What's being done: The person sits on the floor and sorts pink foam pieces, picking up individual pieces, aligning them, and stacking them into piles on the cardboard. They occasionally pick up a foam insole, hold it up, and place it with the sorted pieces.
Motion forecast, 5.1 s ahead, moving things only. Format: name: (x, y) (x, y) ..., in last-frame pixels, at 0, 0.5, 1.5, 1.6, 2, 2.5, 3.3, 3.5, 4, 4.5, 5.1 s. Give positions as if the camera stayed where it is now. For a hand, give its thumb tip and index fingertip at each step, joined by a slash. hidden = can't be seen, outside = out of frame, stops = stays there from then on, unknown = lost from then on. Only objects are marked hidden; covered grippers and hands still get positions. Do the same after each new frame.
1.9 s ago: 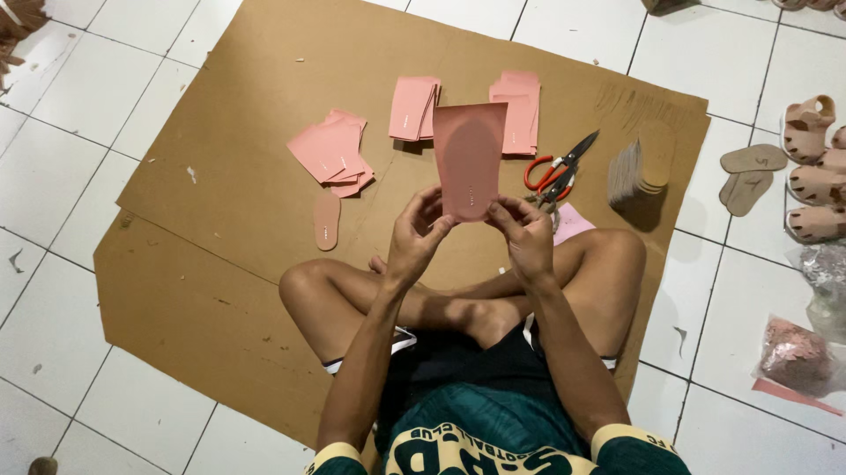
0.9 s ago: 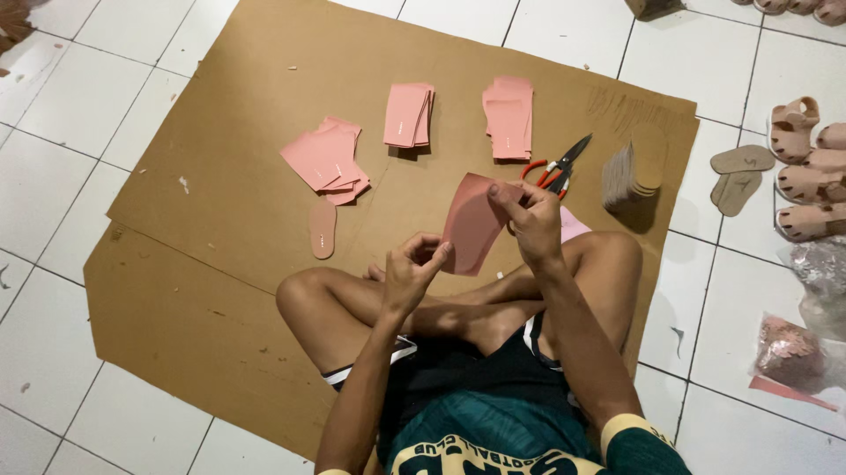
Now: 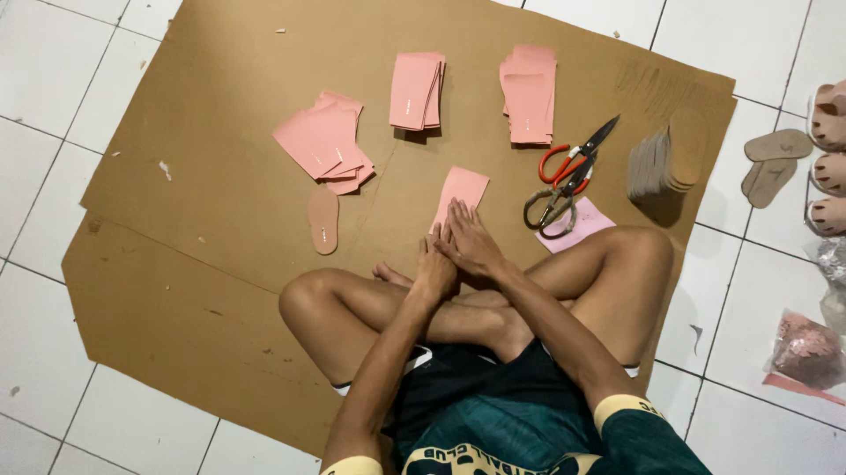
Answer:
pink foam sheet with insole attached: (459, 202) (463, 203) (440, 199) (440, 202) (443, 202) (444, 205) (458, 166) (462, 168) (477, 165) (491, 183) (483, 187)
left hand: (459, 273)/(455, 231) (476, 267)/(461, 223) (448, 220)/(431, 197) (442, 226)/(431, 204) (439, 226)/(434, 200) (443, 230)/(438, 203) (448, 197)/(460, 210) (452, 202)/(464, 212) (461, 211)/(466, 197) (468, 234)/(473, 226) (457, 228)/(466, 228)
right hand: (434, 241)/(454, 200) (501, 152)/(492, 148) (498, 205)/(503, 178) (459, 230)/(476, 191) (432, 241)/(447, 194) (475, 203)/(492, 182) (508, 214)/(507, 209) (509, 225)/(506, 219) (513, 229)/(511, 222) (517, 225)/(508, 216) (513, 229)/(502, 221)

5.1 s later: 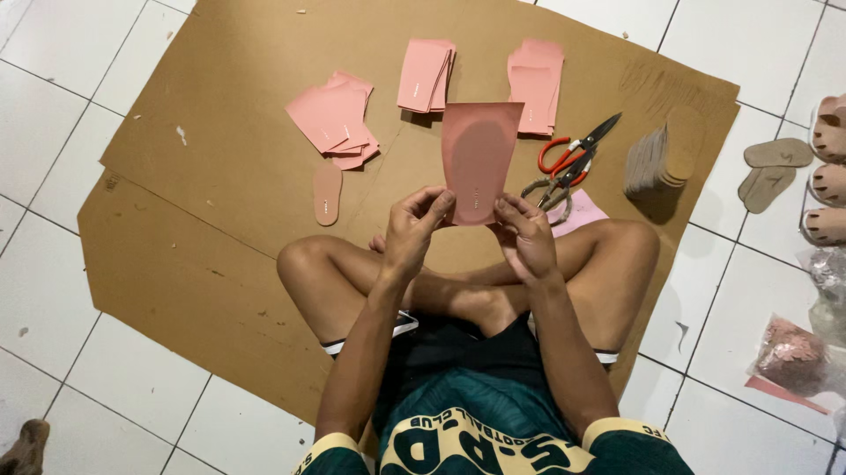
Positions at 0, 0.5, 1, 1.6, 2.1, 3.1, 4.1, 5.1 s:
pink foam sheet with insole attached: (477, 162) (485, 138) (479, 182) (443, 184) (440, 181) (453, 179) (424, 67) (424, 67)
left hand: (448, 197)/(458, 199) (429, 175)/(448, 167) (447, 231)/(450, 230) (430, 223)/(433, 217) (424, 219)/(429, 211) (423, 230)/(426, 215) (427, 121)/(420, 108) (321, 123)/(316, 130)
right hand: (504, 206)/(494, 199) (502, 183)/(498, 175) (490, 209)/(488, 207) (465, 212)/(464, 206) (462, 208)/(458, 203) (468, 204)/(466, 200) (499, 145)/(505, 142) (488, 198)/(495, 187)

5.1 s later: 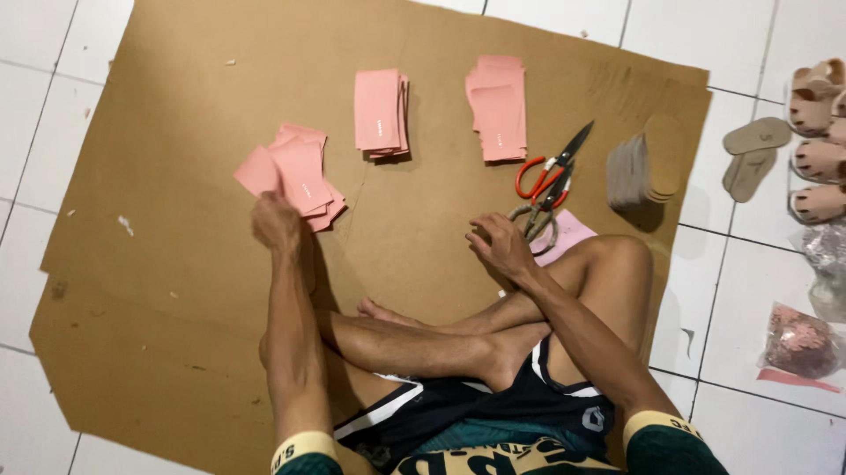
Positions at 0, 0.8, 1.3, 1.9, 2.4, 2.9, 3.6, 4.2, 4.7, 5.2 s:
pink foam sheet with white logo: (264, 178) (297, 173) (291, 181) (291, 181) (291, 181) (288, 178) (403, 168) (278, 170) stops
pink foam sheet with pale back: hidden hidden hidden hidden hidden hidden (355, 167) (358, 184) (429, 215) (436, 223)
brown and grey insole: (662, 154) (662, 154) (662, 154) (666, 156) (658, 147) (505, 205) (553, 210) (531, 210) (522, 217) (513, 227)
left hand: (276, 186)/(273, 194) (301, 189)/(281, 166) (465, 190)/(458, 177) (501, 161)/(490, 147) (467, 169)/(459, 157) (319, 207)/(305, 206) (365, 197)/(361, 194) (385, 205)/(354, 183) (412, 253)/(417, 234) (419, 236)/(415, 226)
right hand: (471, 238)/(475, 224) (531, 212)/(536, 203) (639, 165)/(676, 146) (645, 167)/(680, 154) (637, 171)/(670, 154) (522, 214)/(504, 199) (560, 215)/(553, 207) (537, 217)/(534, 207) (525, 221)/(527, 211) (524, 220)/(522, 218)

